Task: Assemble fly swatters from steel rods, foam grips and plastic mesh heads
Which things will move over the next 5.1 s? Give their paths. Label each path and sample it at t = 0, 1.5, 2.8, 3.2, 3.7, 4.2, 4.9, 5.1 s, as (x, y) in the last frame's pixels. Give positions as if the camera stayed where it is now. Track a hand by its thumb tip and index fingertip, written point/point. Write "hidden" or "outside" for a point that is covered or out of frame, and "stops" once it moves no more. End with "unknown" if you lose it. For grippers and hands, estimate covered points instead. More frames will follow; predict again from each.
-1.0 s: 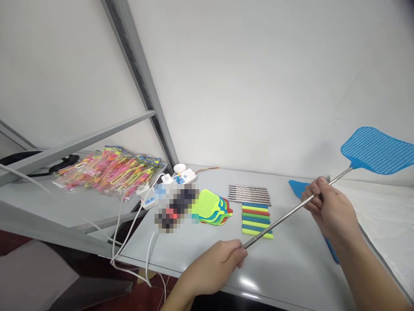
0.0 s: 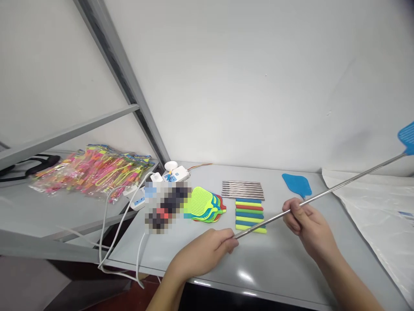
blue telescopic fly swatter: (310, 200) (309, 202) (275, 200) (261, 215) (260, 211) (288, 203) (294, 199) (296, 199)
left hand: (237, 240)/(231, 256) (204, 232)/(203, 244) (227, 231)/(228, 247) (239, 229)/(240, 250) (243, 224)/(244, 248) (285, 211)/(289, 223) (306, 208)/(291, 199) (306, 211)/(295, 201)
right hand: (290, 202)/(282, 211) (316, 189)/(315, 201) (291, 187)/(274, 183) (261, 211)/(246, 204) (285, 187)/(288, 178) (318, 195)/(317, 187) (315, 219)/(310, 212) (313, 218)/(306, 212)

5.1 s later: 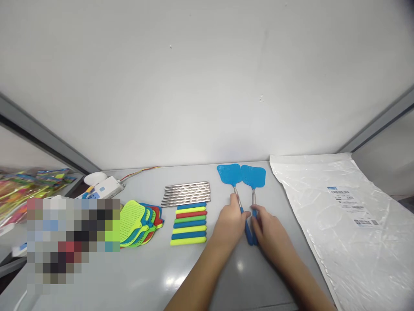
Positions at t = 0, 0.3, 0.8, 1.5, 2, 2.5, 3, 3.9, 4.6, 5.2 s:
blue telescopic fly swatter: (238, 199) (236, 201) (222, 209) stops
steel telescopic rod: hidden hidden hidden (181, 189) (186, 181) (207, 234) (179, 259) (147, 267) (102, 287) (85, 275)
lime green foam grip: (188, 241) (188, 241) (188, 241) (188, 241) (188, 249) (183, 269) (160, 272) hidden hidden hidden
left hand: (246, 211)/(239, 200) (246, 220)/(245, 211) (133, 251)/(137, 250) (161, 266)/(163, 268) (166, 264)/(166, 266) (165, 278)/(166, 273) (160, 273)/(164, 269) (155, 278)/(167, 270) (122, 297)/(136, 305) (79, 291)/(100, 293)
right hand: (253, 217)/(250, 209) (251, 218)/(249, 208) (211, 233)/(212, 222) (174, 189)/(178, 189) (181, 187)/(182, 181) (224, 212)/(212, 237) (203, 226)/(189, 271) (103, 280)/outside (38, 282)/outside (78, 233)/(98, 217)

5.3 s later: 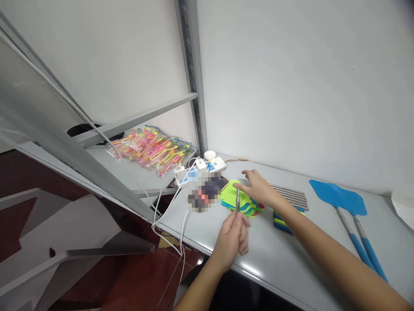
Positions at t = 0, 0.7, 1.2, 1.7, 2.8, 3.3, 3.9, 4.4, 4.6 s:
steel telescopic rod: (237, 207) (243, 209) (251, 208) (281, 218) (283, 222) (290, 234) (336, 232) (358, 235) (379, 234)
lime green foam grip: hidden (235, 247) hidden hidden hidden (275, 283) (296, 282) hidden hidden
lime green mesh head: (233, 193) (235, 192) (281, 164) (322, 187) (312, 190) (308, 199) (387, 193) outside outside
left hand: (240, 212)/(246, 225) (244, 209)/(251, 222) (257, 211)/(257, 227) (282, 225)/(284, 238) (286, 230)/(280, 244) (297, 229)/(299, 248) (333, 241)/(326, 259) (328, 252)/(315, 267) (318, 253)/(302, 266)
right hand: (235, 184)/(240, 174) (235, 186)/(241, 184) (289, 158)/(285, 157) (338, 187)/(331, 182) (327, 191)/(317, 183) (315, 208)/(313, 215) (344, 219)/(329, 231) (352, 224)/(336, 236) (386, 219)/(365, 233)

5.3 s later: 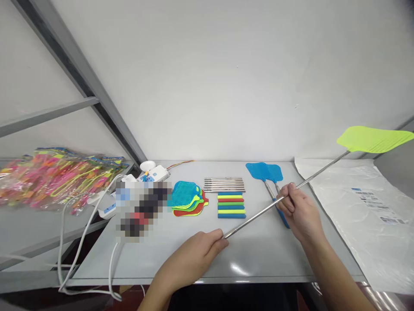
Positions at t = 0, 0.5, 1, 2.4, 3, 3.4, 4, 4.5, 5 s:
steel telescopic rod: (285, 197) (297, 195) (297, 195) (279, 188) (257, 195) (246, 211) (227, 229) (255, 207) (297, 187)
lime green foam grip: hidden hidden hidden (200, 240) hidden hidden hidden (248, 236) (304, 210)
lime green mesh head: (374, 139) (391, 130) hidden (366, 123) (336, 116) (310, 159) (265, 183) (267, 168) (293, 164)
left hand: (229, 238)/(218, 256) (221, 245)/(208, 261) (224, 246)/(214, 263) (208, 236)/(209, 252) (214, 236)/(216, 254) (216, 236)/(219, 255) (217, 235)/(221, 259) (250, 215)/(256, 231) (281, 223)/(287, 227)
right hand: (288, 185)/(281, 196) (290, 190)/(282, 200) (256, 212)/(250, 224) (290, 170)/(281, 176) (233, 209)/(215, 201) (256, 188)/(236, 192) (258, 192)/(254, 187) (255, 208)/(251, 207) (295, 186)/(298, 198)

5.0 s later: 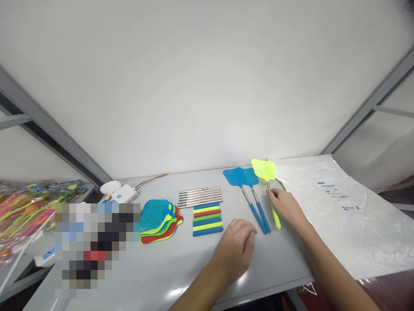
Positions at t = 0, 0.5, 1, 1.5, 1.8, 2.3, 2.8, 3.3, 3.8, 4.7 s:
steel telescopic rod: (270, 192) (257, 197) (221, 195) (255, 192) (254, 196) stops
lime green foam grip: (276, 216) (263, 224) (229, 222) (265, 220) (265, 222) (261, 222) stops
lime green mesh head: (264, 169) (251, 171) (209, 171) (244, 168) (245, 176) (243, 177) stops
steel telescopic rod: hidden hidden hidden hidden hidden hidden (198, 192) (181, 183) (205, 237) (211, 221)
blue foam grip: (208, 232) (208, 232) (208, 232) (208, 232) (208, 232) (208, 232) (208, 232) (208, 232) (203, 240) (194, 255)
left hand: (254, 235)/(261, 238) (231, 239)/(237, 241) (152, 235)/(155, 220) (152, 233)/(156, 221) (154, 232)/(157, 221) (152, 234)/(156, 223) (146, 238)/(153, 226) (145, 241)/(154, 229) (149, 243)/(159, 233) (191, 259)/(196, 265)
right hand: (268, 190)/(273, 203) (254, 197)/(262, 209) (217, 197)/(226, 206) (251, 193)/(255, 199) (253, 196)/(254, 197) (246, 195)/(248, 195) (194, 190)/(197, 192) (184, 188)/(185, 184) (206, 238)/(207, 238) (201, 205)/(193, 221)

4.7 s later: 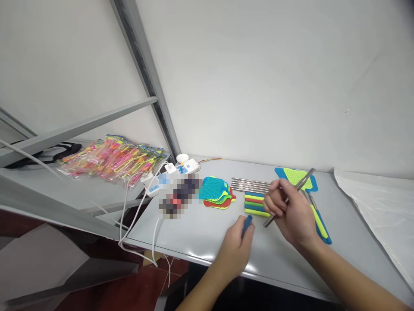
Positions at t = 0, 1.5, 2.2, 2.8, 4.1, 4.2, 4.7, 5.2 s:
steel telescopic rod: (289, 198) (227, 208) (215, 201) (242, 207) (252, 210) (246, 216) (256, 218) (272, 223)
blue foam grip: (246, 225) (228, 227) hidden hidden hidden (222, 273) (223, 285) (216, 296)
blue mesh head: (213, 188) (213, 188) (215, 183) (268, 171) (269, 176) (262, 183) (279, 171) (319, 171)
left hand: (251, 225)/(253, 232) (229, 220)/(231, 233) (214, 212)/(222, 220) (237, 216)/(246, 228) (249, 217)/(252, 235) (248, 216)/(255, 231) (254, 221)/(255, 240) (261, 243)/(255, 265)
right hand: (279, 183)/(270, 193) (228, 180)/(215, 189) (215, 178)/(223, 178) (269, 173)/(269, 176) (270, 183)/(270, 192) (264, 188)/(265, 199) (276, 180)/(283, 193) (296, 185)/(284, 196)

